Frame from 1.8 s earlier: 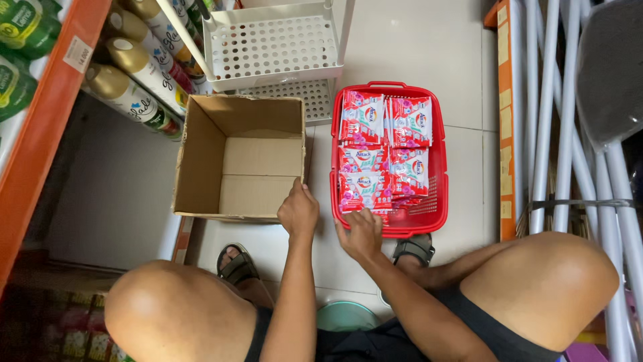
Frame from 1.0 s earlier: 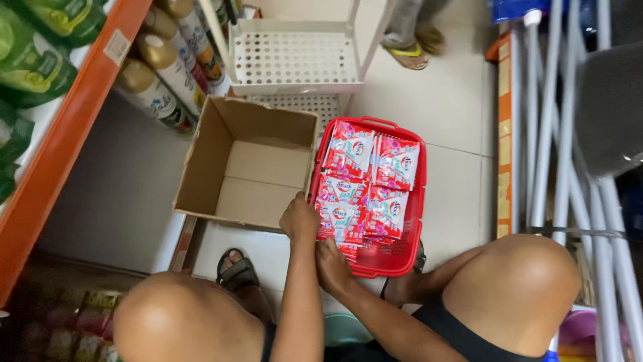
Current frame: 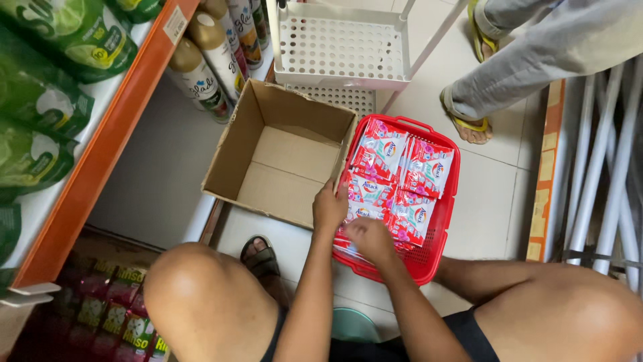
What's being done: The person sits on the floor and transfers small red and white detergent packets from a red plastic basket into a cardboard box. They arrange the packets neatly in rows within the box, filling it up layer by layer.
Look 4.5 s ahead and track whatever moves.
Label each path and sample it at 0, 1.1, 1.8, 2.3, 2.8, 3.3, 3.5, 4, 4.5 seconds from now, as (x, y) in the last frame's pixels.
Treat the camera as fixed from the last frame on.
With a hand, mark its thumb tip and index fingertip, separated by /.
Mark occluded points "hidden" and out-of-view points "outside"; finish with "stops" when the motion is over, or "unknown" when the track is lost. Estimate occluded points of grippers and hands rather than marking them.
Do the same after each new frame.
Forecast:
open cardboard box: (281, 156) (282, 158) (279, 156) (279, 156) (289, 156) (298, 168) (298, 168) (297, 165) (292, 161)
red and white detergent packet: (380, 150) (382, 154) (366, 183) (319, 150) (287, 159) (281, 158) (277, 156) (275, 153) (269, 146)
left hand: (344, 185)/(335, 179) (340, 191)/(334, 180) (352, 188)/(350, 174) (316, 162)/(309, 149) (227, 163)/(224, 146) (230, 176)/(228, 158) (231, 177)/(229, 158) (230, 172)/(229, 154) (230, 166)/(222, 144)
right hand: (347, 230)/(346, 229) (381, 173)/(392, 170) (369, 178)/(368, 154) (329, 160)/(325, 155) (292, 161)/(298, 153) (287, 164)/(292, 159) (282, 166)/(295, 156) (273, 179)/(282, 155) (275, 164)/(273, 151)

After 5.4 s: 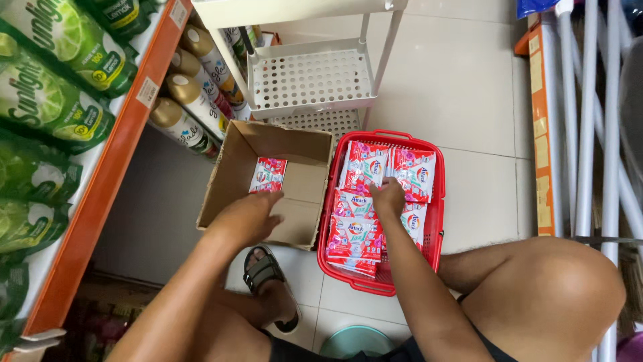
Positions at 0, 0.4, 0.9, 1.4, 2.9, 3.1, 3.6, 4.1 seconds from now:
open cardboard box: (269, 183) (269, 183) (269, 183) (269, 183) (287, 184) (291, 186) (294, 189) (295, 190)
red and white detergent packet: (364, 168) (364, 165) (351, 171) (325, 196) (298, 177) (307, 185) (312, 187) (307, 184)
left hand: (277, 219)/(281, 197) (282, 225)/(283, 206) (302, 205)/(304, 178) (315, 202)/(312, 197) (224, 206)/(221, 193) (228, 212)/(226, 198) (229, 218)/(226, 203) (228, 219)/(226, 205)
right hand: (369, 188)/(381, 183) (373, 182)/(380, 179) (362, 167)/(366, 150) (337, 181)/(334, 166) (300, 177)/(307, 169) (309, 186)/(319, 180) (315, 193)/(327, 185) (297, 199)/(310, 182)

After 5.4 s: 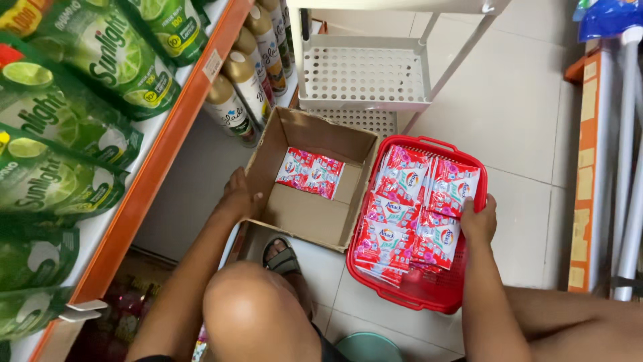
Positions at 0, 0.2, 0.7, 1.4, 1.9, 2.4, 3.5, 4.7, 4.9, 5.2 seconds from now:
open cardboard box: (309, 179) (305, 181) (307, 188) (309, 192) (309, 192) (309, 192) (299, 176) (311, 200) (311, 197) (310, 210)
red plastic basket: (417, 223) (414, 225) (425, 227) (425, 227) (425, 227) (425, 227) (406, 225) (428, 185) (422, 180) (418, 184)
white tiered plastic rack: (364, 73) (364, 73) (363, 75) (368, 60) (360, 39) (332, 44) stops
left hand: (258, 193)/(239, 169) (259, 199)/(242, 171) (257, 204)/(241, 176) (323, 150)/(334, 127) (357, 74)/(361, 68) (366, 80)/(365, 82) (367, 203)/(353, 200) (377, 198)/(373, 200) (373, 193)/(371, 196) (373, 203)/(371, 202)
right hand: (467, 200)/(486, 197) (456, 198)/(483, 197) (380, 105)/(385, 115) (388, 73)/(399, 84) (386, 47)/(387, 49) (366, 29)/(367, 35) (465, 209)/(476, 203) (464, 145)/(467, 133) (454, 142)/(458, 130) (449, 150)/(452, 136)

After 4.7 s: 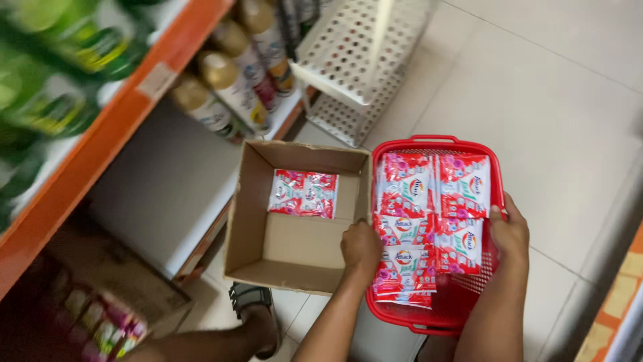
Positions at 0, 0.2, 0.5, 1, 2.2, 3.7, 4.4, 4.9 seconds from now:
open cardboard box: (301, 216) (303, 212) (297, 226) (274, 254) (261, 295) (237, 283) stops
red plastic basket: (435, 235) (431, 227) (422, 233) (396, 237) (360, 227) (344, 184) stops
red and white detergent packet: (407, 183) (407, 183) (407, 183) (407, 183) (407, 183) (407, 183) (407, 183) (301, 170)
left hand: (372, 235)/(367, 235) (370, 227)/(368, 228) (365, 239)/(364, 236) (339, 253)/(339, 254) (320, 266)/(321, 269) (299, 280)/(292, 264) (314, 282)/(314, 277) (257, 264)/(262, 254)
right hand: (490, 207)/(498, 192) (480, 198)/(490, 184) (469, 209)/(479, 192) (438, 205)/(443, 188) (380, 183)/(377, 166) (293, 249)/(292, 234) (296, 206)/(294, 201) (297, 199)/(313, 181)

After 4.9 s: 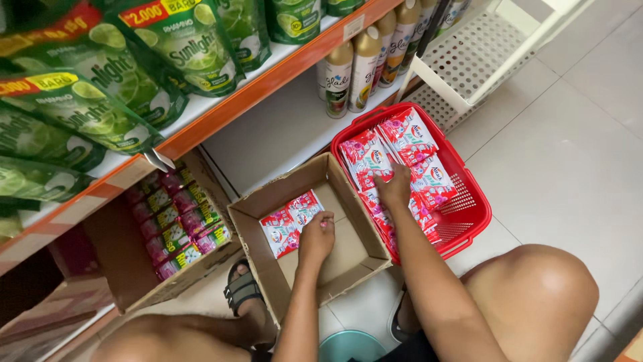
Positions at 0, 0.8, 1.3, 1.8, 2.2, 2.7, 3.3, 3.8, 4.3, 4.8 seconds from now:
red and white detergent packet: (367, 159) (371, 160) (308, 219) (316, 247) (304, 235) (318, 210) (323, 201) stops
left hand: (329, 223)/(333, 217) (329, 219)/(332, 214) (293, 217)/(276, 208) (315, 239)/(310, 226) (304, 230)/(300, 230) (316, 222)/(313, 210) (322, 212)/(312, 203) (314, 226)/(301, 212) (308, 233)/(297, 212) (320, 224)/(312, 204)
right hand: (374, 178)/(391, 167) (391, 161)/(398, 155) (335, 202)/(334, 179) (318, 226)/(308, 204) (342, 195)/(347, 172) (342, 198)/(348, 177) (340, 198)/(347, 177) (336, 200)/(345, 177) stops

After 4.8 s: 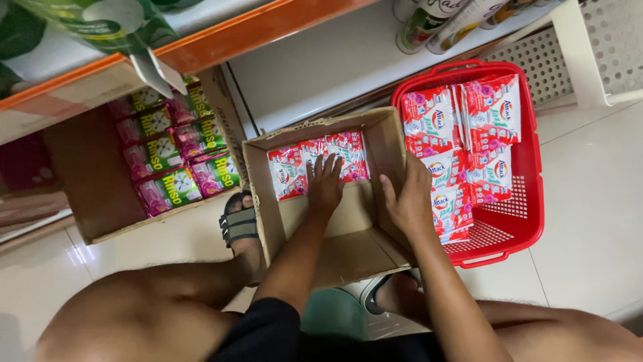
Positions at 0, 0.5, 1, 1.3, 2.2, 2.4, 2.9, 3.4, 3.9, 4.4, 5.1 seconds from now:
red and white detergent packet: (451, 208) (451, 208) (451, 208) (451, 208) (451, 208) (451, 208) (437, 210) (442, 214) (487, 220) (373, 214) (312, 195)
left hand: (343, 184)/(340, 159) (335, 183)/(306, 161) (341, 185)/(326, 165) (337, 178)/(330, 170) (367, 229)/(361, 216) (358, 234)/(354, 222) (339, 226)/(338, 214) (346, 225)/(346, 213) (357, 230)/(359, 212) (366, 225)/(358, 205) (243, 187)/(254, 192)
right hand: (382, 178)/(404, 152) (380, 177)/(403, 151) (381, 176)/(403, 151) (382, 177)/(404, 152) (442, 190)/(455, 179) (453, 215)/(479, 213) (443, 222)/(465, 217) (453, 221)/(458, 225) (526, 230)/(534, 210) (404, 213)/(403, 194) (319, 196)/(328, 173)

